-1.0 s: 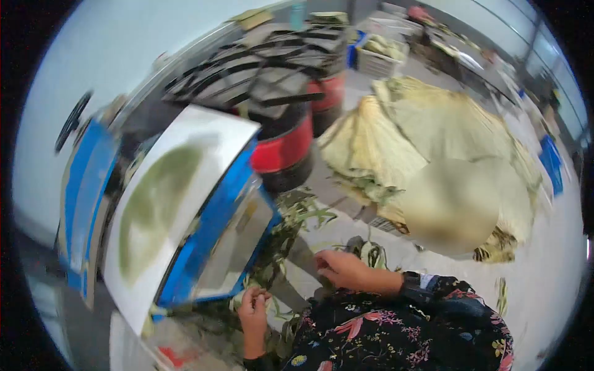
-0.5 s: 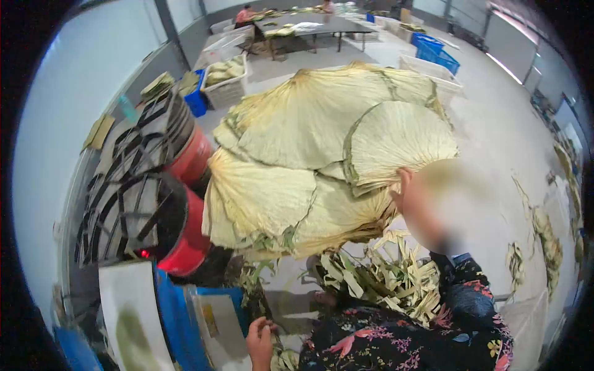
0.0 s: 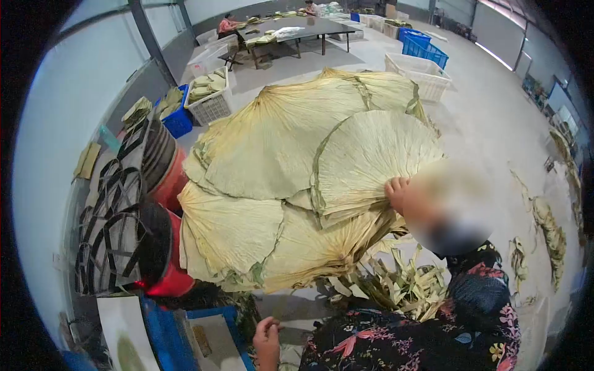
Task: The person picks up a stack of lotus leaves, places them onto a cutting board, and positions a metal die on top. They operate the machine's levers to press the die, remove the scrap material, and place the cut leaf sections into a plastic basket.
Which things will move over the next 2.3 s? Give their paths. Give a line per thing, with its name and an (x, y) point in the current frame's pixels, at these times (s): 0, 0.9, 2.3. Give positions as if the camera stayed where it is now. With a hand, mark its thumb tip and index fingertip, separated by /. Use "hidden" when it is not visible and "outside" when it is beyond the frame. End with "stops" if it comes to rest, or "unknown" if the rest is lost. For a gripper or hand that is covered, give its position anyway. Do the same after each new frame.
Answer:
stack of dried lotus leaves: (374, 164) (383, 175) (174, 328)
left hand: (270, 325)/(266, 318) (350, 247)/(352, 241) outside/(209, 370)
right hand: (392, 192)/(392, 183) (391, 210)/(394, 206) (264, 354)/(250, 327)

